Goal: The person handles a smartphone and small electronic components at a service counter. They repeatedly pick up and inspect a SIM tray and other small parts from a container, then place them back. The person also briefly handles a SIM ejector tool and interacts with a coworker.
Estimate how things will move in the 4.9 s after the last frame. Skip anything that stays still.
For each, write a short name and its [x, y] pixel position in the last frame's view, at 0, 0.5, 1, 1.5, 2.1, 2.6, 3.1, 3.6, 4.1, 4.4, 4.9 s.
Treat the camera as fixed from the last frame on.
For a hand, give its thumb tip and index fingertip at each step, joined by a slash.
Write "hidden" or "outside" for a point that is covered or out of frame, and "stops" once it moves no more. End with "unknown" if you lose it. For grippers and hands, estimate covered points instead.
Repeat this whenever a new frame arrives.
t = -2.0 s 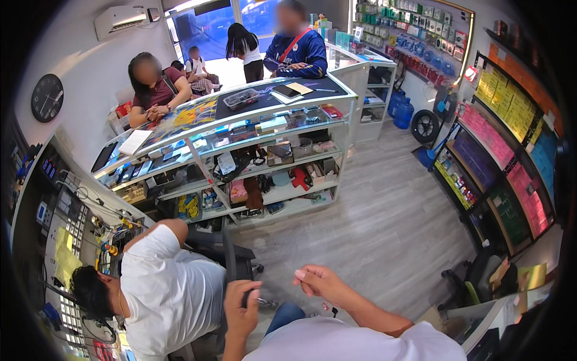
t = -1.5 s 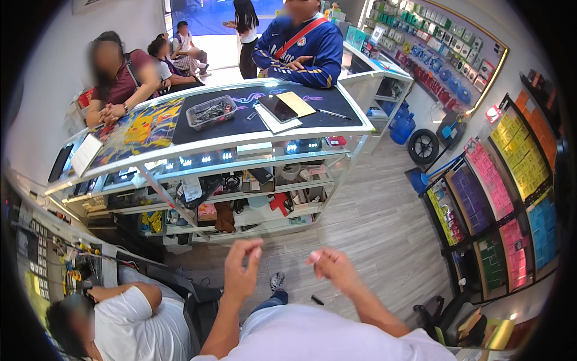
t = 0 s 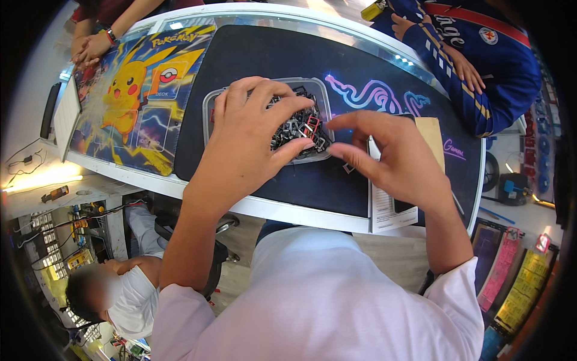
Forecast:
left hand: [299, 142]/[304, 107] [287, 137]/[295, 116] [279, 141]/[293, 124] [267, 132]/[268, 118] [237, 119]/[240, 108] [219, 117]/[220, 108] [239, 129]/[240, 106] [254, 135]/[262, 118] [245, 148]/[246, 138] [251, 140]/[242, 139] [249, 140]/[252, 135]
right hand: [341, 153]/[338, 129] [342, 162]/[332, 141] [341, 154]/[336, 144] [322, 107]/[321, 97] [322, 103]/[313, 91] [303, 125]/[295, 107] [290, 113]/[284, 93] [320, 111]/[314, 93] [316, 116]/[309, 99] [308, 123]/[305, 97] [303, 132]/[300, 100]

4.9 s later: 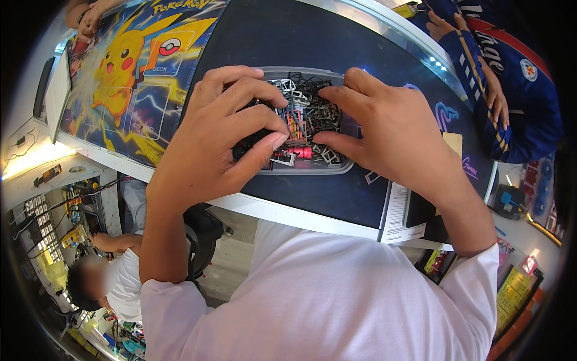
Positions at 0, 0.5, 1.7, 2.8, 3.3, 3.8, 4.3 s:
left hand: [269, 140]/[272, 134] [290, 137]/[299, 106] [261, 146]/[268, 129] [293, 126]/[288, 101] [272, 125]/[277, 109] [252, 129]/[262, 113] [246, 116]/[255, 101]
right hand: [329, 136]/[331, 98] [336, 145]/[339, 113] [337, 134]/[342, 121] [334, 150]/[339, 131] [337, 148]/[340, 127] [305, 122]/[307, 104] [316, 127]/[316, 117]

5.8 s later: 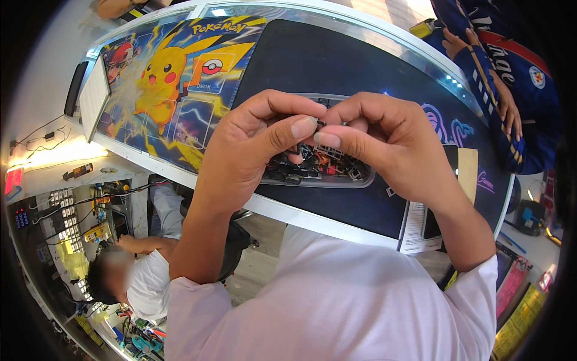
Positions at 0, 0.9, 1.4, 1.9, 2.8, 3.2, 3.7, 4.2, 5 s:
small SIM tray: [320, 125] [334, 120] [324, 127] hidden hidden hidden hidden hidden hidden
left hand: [301, 116]/[309, 106] [280, 114]/[289, 101] [304, 126]/[305, 114] [241, 115]/[246, 110] [371, 171]/[387, 166] [430, 216]/[434, 212] [484, 185]/[483, 183] [499, 185]/[495, 180] [551, 173]/[547, 177]
right hand: [330, 141]/[330, 136] [339, 125]/[340, 127] [336, 130]/[340, 129] [345, 127]/[347, 124] [460, 140]/[393, 119] [488, 216]/[474, 190] [489, 275]/[488, 262] [514, 245]/[510, 236] [536, 214]/[531, 219]

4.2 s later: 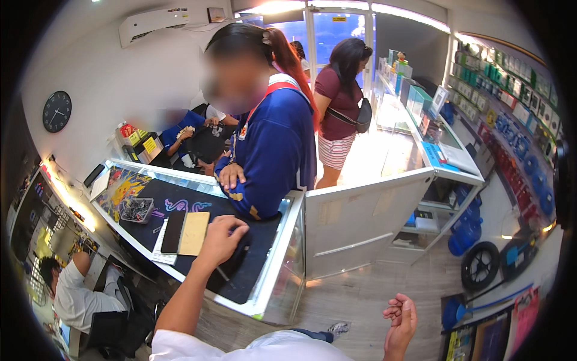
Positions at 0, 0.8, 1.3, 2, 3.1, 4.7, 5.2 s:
green and white product box: hidden hidden [432, 114] [432, 114] [427, 123] [422, 102] [422, 102]
flat white card: hidden hidden hidden [448, 101] [424, 100] [420, 98] [420, 98]
left hand: [245, 229]/[243, 228] [456, 180]/[455, 191] [477, 162]/[475, 169] [472, 151]/[469, 153] [426, 121]/[425, 120] [426, 111]/[425, 109] [438, 113]/[435, 111]
right hand: [410, 302]/[400, 297] [499, 242]/[495, 253] [499, 185]/[499, 193] [475, 149]/[473, 149] [422, 110]/[414, 104] [405, 125]/[401, 122] [424, 133]/[430, 143]

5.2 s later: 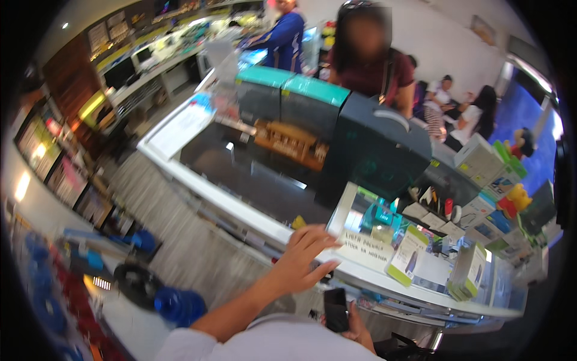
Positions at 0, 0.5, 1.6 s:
black smartphone: [336, 310] [186, 239] [131, 129]
left hand: [331, 263]/[334, 244] [130, 237]/[132, 232] [120, 130]/[124, 132]
right hand: [354, 301]/[326, 310] [193, 227]/[182, 240] [139, 120]/[134, 130]

